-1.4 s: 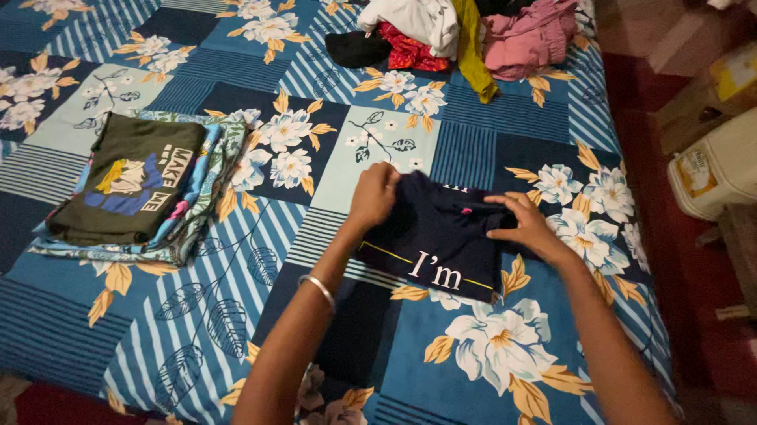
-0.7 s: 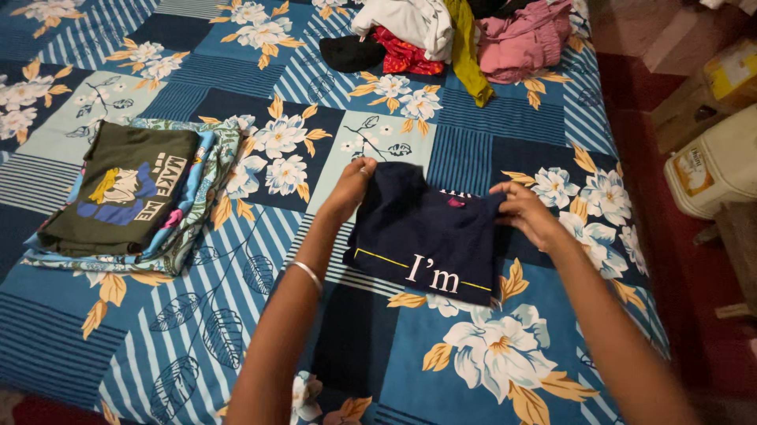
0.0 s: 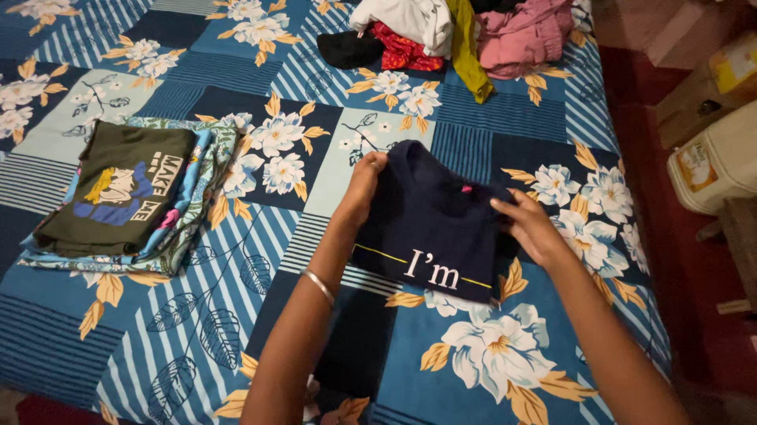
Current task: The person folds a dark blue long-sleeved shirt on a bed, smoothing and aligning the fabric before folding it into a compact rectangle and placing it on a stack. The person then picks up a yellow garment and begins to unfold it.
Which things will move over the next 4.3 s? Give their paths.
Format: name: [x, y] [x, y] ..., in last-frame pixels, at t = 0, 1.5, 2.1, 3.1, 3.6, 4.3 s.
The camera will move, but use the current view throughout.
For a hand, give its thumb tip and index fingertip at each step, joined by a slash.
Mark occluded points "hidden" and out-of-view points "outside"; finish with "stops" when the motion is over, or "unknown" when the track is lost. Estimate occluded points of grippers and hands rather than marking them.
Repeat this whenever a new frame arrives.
dark blue shirt with "I'm" print: [433, 224] [432, 235] [429, 235] [433, 236] [434, 237] [349, 201]
left hand: [385, 159]/[392, 163] [371, 229]/[368, 242] [380, 190]/[370, 182] [382, 207]/[355, 184] [390, 222]/[392, 220] [284, 214]/[289, 198]
right hand: [495, 205]/[493, 195] [486, 275]/[495, 269] [499, 222]/[497, 202] [494, 237]/[498, 220] [475, 241]/[490, 227] [402, 186]/[401, 161]

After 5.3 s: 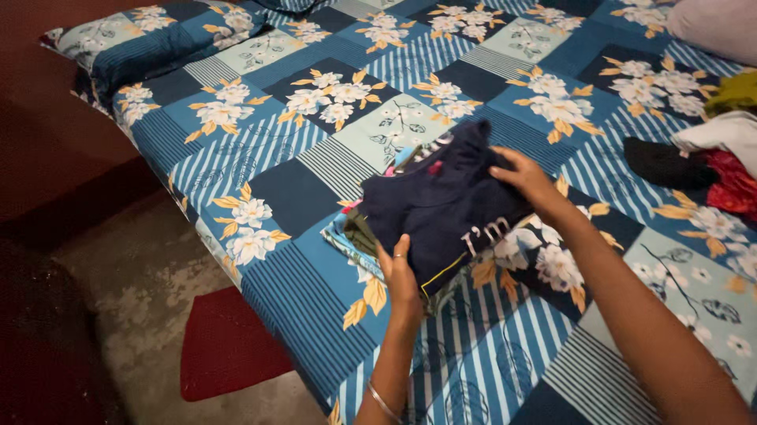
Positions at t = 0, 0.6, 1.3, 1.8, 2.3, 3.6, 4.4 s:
dark blue shirt with "I'm" print: [447, 210] [429, 217] [435, 204] [437, 213] [426, 220] [429, 203] [408, 206]
left hand: [403, 237]/[378, 227] [409, 243]/[377, 233] [409, 254]/[400, 249] [412, 230]/[390, 210] [438, 230]/[381, 205] [432, 238]/[394, 212] [453, 266]/[437, 231]
right hand: [492, 172]/[487, 152] [473, 182]/[477, 172] [419, 254]/[420, 246] [450, 226]/[445, 224] [441, 183]/[444, 167] [446, 225]/[458, 194] [457, 260]/[450, 231]

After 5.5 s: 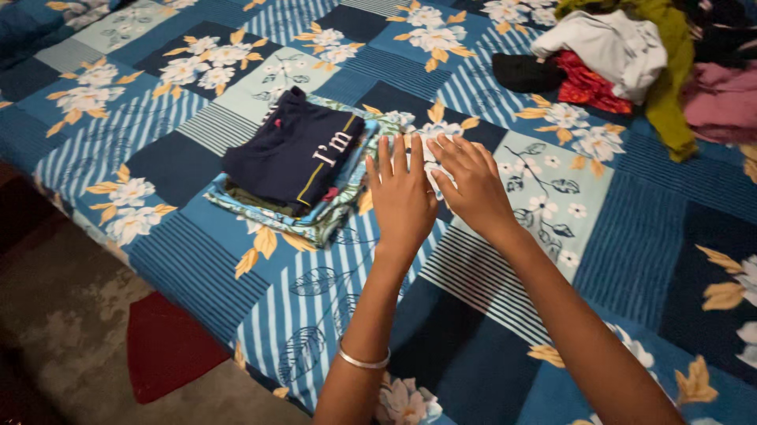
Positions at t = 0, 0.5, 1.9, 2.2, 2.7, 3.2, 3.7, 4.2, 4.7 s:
mustard yellow garment: [668, 47] [668, 47] [668, 47] [668, 47] [668, 47] [693, 12] [702, 69] [715, 98] [694, 133]
left hand: [422, 179]/[414, 135] [525, 204]/[533, 148] [669, 209]/[661, 175] [677, 178]/[668, 145] [676, 166]/[672, 135] [681, 182]/[684, 168] [699, 215]/[674, 208] [689, 233]/[709, 210] [686, 217]/[670, 219]
right hand: [435, 173]/[431, 142] [547, 195]/[548, 160] [671, 213]/[706, 190] [675, 179]/[718, 154] [680, 166]/[681, 162] [693, 179]/[682, 186] [678, 210]/[671, 196] [737, 243]/[708, 227] [704, 255]/[702, 236]

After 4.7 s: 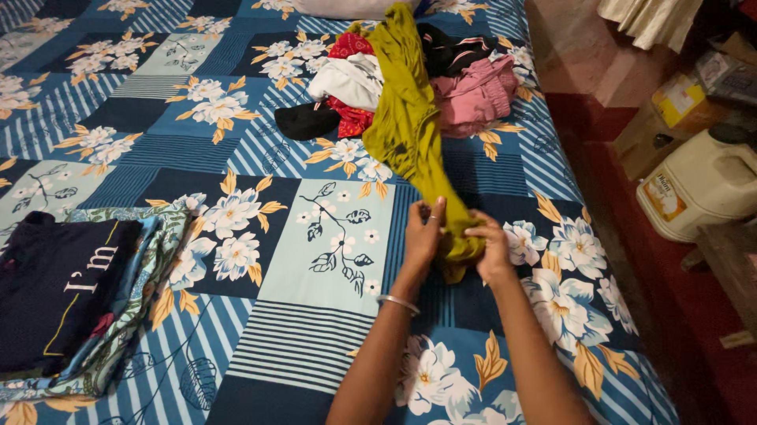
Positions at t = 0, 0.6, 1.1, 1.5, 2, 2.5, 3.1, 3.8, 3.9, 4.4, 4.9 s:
mustard yellow garment: [414, 136] [444, 167] [460, 186] [441, 207] [469, 229] [457, 235] [510, 231] [456, 230] [441, 228] [454, 237] [472, 252]
left hand: [440, 205]/[436, 209] [464, 203]/[465, 229] [483, 265]/[490, 252] [441, 206]/[443, 196] [500, 276]/[472, 247] [444, 257]/[433, 235] [478, 285]/[451, 242] [345, 219]/[337, 207] [340, 221]/[289, 217] [374, 257]/[369, 230] [329, 246]/[318, 224]
right hand: [471, 228]/[466, 212] [491, 214]/[482, 203] [491, 212]/[490, 196] [464, 232]/[454, 219] [509, 232]/[503, 215] [481, 264]/[476, 250] [517, 255]/[504, 242] [503, 254]/[519, 236] [510, 253]/[523, 236] [525, 252]/[526, 247] [623, 240]/[623, 225]

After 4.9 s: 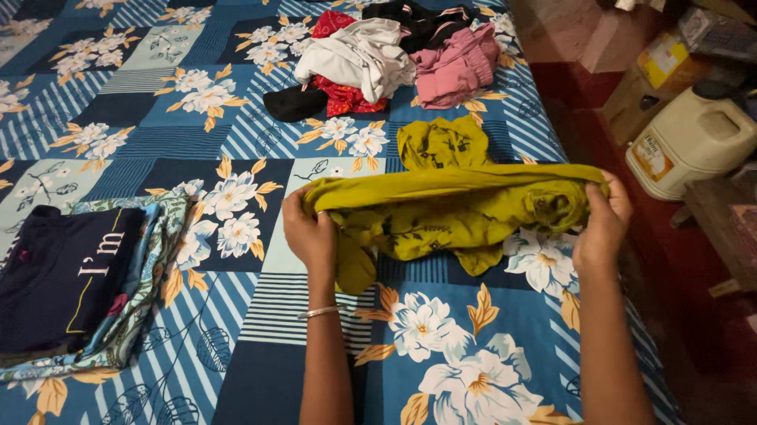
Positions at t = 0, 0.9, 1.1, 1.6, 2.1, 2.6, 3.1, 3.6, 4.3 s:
mustard yellow garment: [450, 203] [452, 230] [452, 223] [441, 223] [453, 216] [452, 214] [463, 221] [473, 217] [470, 218]
left hand: [319, 212]/[307, 192] [310, 204]/[319, 197] [327, 213]/[333, 202] [337, 213]/[350, 197] [398, 263]/[398, 188] [386, 228]/[401, 179] [351, 234]/[356, 204] [400, 232]/[406, 208] [365, 223]/[377, 209]
right hand: [591, 182]/[590, 168] [579, 202]/[555, 205] [592, 191]/[574, 185] [534, 195]/[554, 174] [441, 225]/[443, 224] [422, 251]/[414, 235] [504, 196]/[500, 196] [521, 197]/[523, 185] [572, 193]/[560, 169]

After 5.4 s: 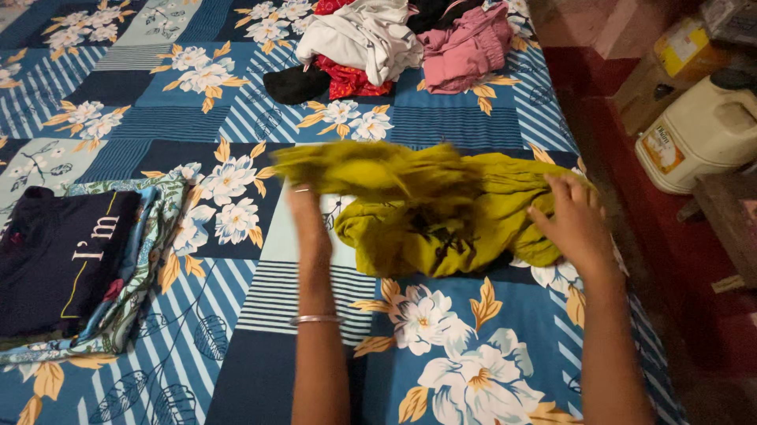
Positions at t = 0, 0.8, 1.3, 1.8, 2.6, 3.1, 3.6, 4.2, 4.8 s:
mustard yellow garment: [444, 207] [443, 229] [485, 184] [469, 207] [480, 243] [471, 277] [471, 277] [446, 280] [459, 208]
left hand: [301, 176]/[300, 159] [388, 239]/[381, 241] [312, 192]/[303, 149] [410, 226]/[404, 200] [378, 247]/[386, 239] [390, 238]/[383, 227] [295, 219]/[282, 200] [377, 229]/[378, 221] [449, 212]/[431, 177]
right hand: [530, 209]/[549, 173] [542, 233]/[533, 222] [596, 181]/[642, 158] [547, 217]/[559, 177] [549, 291]/[542, 292] [497, 239]/[525, 208] [631, 200]/[699, 193] [559, 255]/[562, 241] [545, 195]/[539, 184]

